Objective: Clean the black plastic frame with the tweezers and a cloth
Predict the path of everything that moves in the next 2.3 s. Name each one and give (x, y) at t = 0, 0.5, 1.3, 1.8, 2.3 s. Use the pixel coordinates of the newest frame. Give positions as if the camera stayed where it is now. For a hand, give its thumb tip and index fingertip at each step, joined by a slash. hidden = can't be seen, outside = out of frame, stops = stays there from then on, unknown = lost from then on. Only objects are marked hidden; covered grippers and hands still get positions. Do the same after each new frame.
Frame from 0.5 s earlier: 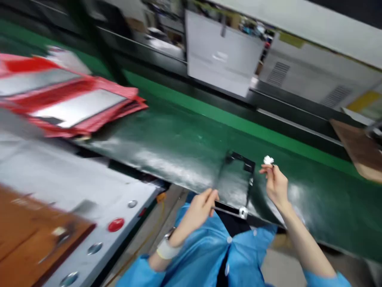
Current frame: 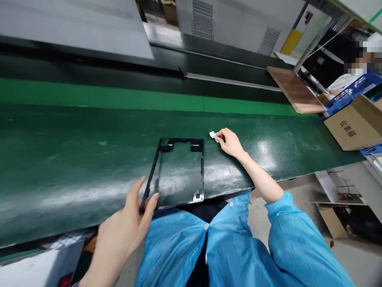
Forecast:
black plastic frame: (178, 170) (195, 142) stops
pink metal tweezers: (215, 144) (214, 148) (215, 150) (200, 170) (200, 169)
white cloth: (211, 143) (202, 155) (160, 184) (175, 186) (180, 184)
left hand: (158, 195)/(143, 180) (186, 164)/(178, 155) (157, 180)/(146, 202) (166, 189)/(165, 201) (178, 183)/(172, 180)

